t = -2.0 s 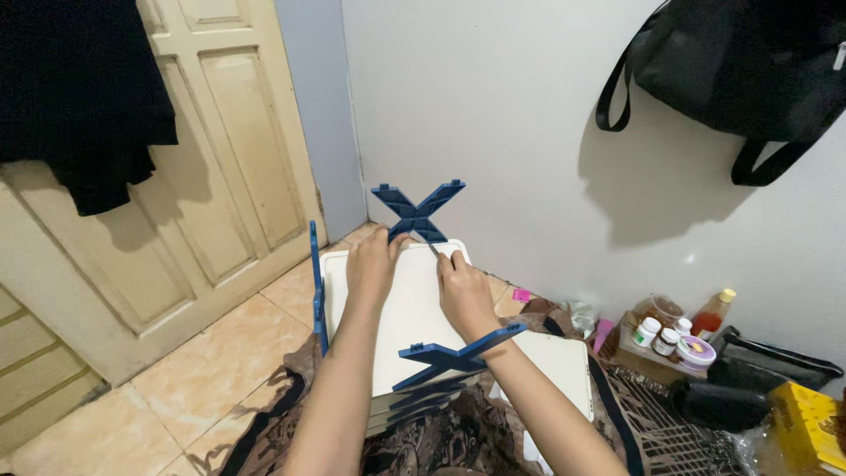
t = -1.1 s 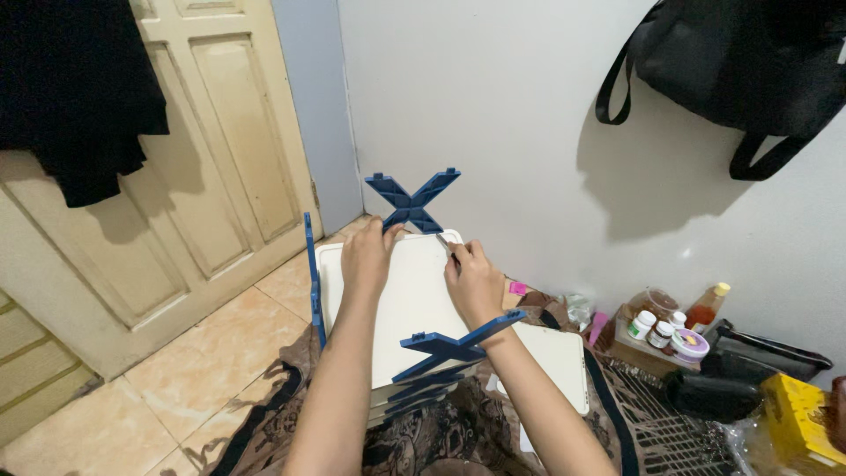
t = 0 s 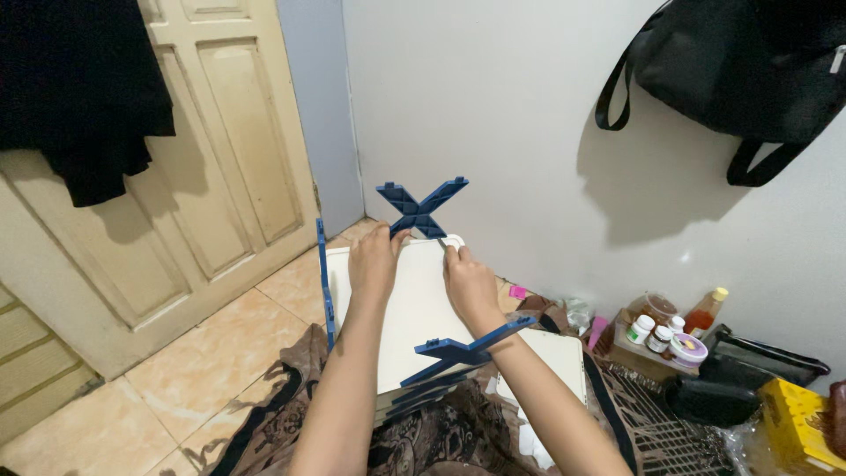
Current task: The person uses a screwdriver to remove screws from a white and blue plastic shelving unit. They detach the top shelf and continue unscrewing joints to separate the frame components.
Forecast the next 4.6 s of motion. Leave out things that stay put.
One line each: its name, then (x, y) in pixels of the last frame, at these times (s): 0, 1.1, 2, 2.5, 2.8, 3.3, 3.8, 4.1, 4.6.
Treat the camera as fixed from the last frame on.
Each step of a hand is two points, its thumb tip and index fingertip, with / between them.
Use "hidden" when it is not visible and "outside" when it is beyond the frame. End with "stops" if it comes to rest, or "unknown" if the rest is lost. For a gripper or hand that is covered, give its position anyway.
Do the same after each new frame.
white and blue plastic shelving unit: (416, 320) (415, 317) (414, 318) (417, 323) (412, 323) (407, 322) (398, 321) (395, 315) (424, 324)
black-handled screwdriver: (446, 247) (443, 246) (448, 253) (483, 228) (464, 225) (456, 234) (459, 220) (462, 217) (515, 267)
left hand: (409, 230)/(390, 240) (407, 229)/(390, 237) (410, 230)/(390, 233) (417, 235)/(393, 236) (430, 254)/(398, 230) (429, 255)/(404, 223) (432, 331)/(353, 305) (435, 315)/(368, 292) (354, 252)/(347, 206)
right hand: (448, 262)/(451, 254) (444, 255)/(448, 252) (445, 254)/(448, 250) (476, 226)/(484, 226) (445, 225)/(452, 227) (452, 240)/(456, 228) (448, 229)/(457, 223) (448, 224)/(460, 225) (502, 278)/(504, 276)

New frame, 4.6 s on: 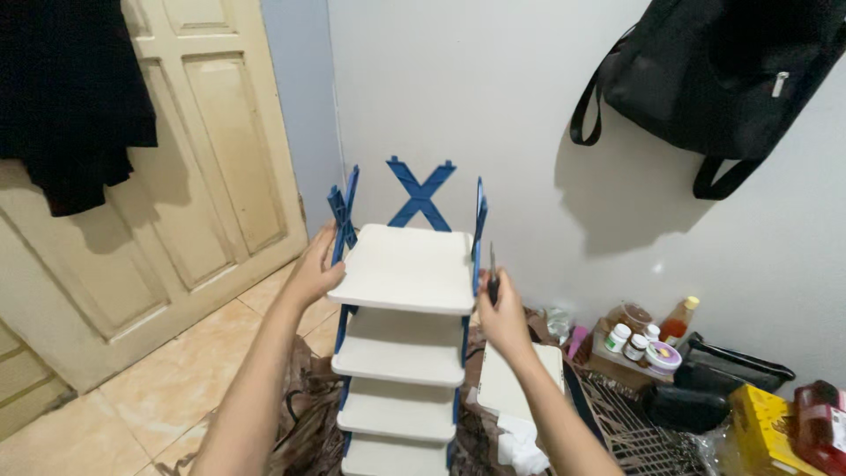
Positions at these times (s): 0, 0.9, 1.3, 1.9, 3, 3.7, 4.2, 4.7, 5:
white and blue plastic shelving unit: (407, 333) (416, 317) (401, 323) (404, 325) (406, 318) stops
black-handled screwdriver: (493, 276) (469, 258) (424, 271) (448, 273) (456, 295) (456, 294) (457, 292) (461, 294) (462, 285)
left hand: (339, 264)/(333, 220) (365, 273)/(328, 251) (349, 265)/(331, 288) (363, 261)/(358, 255) (389, 264)/(391, 287) (387, 257)/(390, 288) (391, 258)/(389, 290) (394, 260)/(389, 294) (396, 263)/(388, 295)
right hand: (482, 288)/(483, 285) (443, 260)/(457, 264) (404, 280)/(419, 279) (433, 287)/(443, 286) (458, 300)/(454, 296) (456, 300)/(450, 295) (458, 299)/(450, 293) (456, 299)/(449, 294) (462, 289)/(455, 288)

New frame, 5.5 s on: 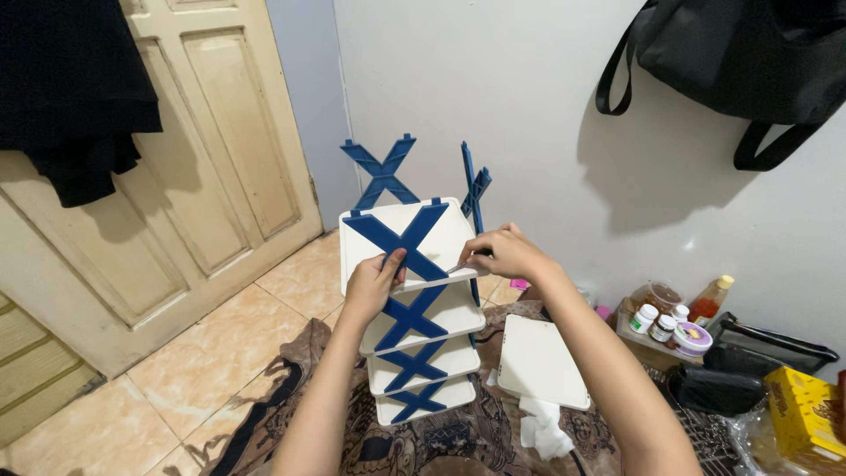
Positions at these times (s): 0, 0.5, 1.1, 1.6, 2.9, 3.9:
black-handled screwdriver: (469, 259) (469, 258) (471, 262) (476, 266) (469, 280) (474, 281)
right hand: (471, 262)/(464, 265) (469, 264)/(462, 264) (471, 269)/(466, 267) (471, 273)/(470, 270) (480, 290)/(462, 278) (486, 292)/(468, 282)

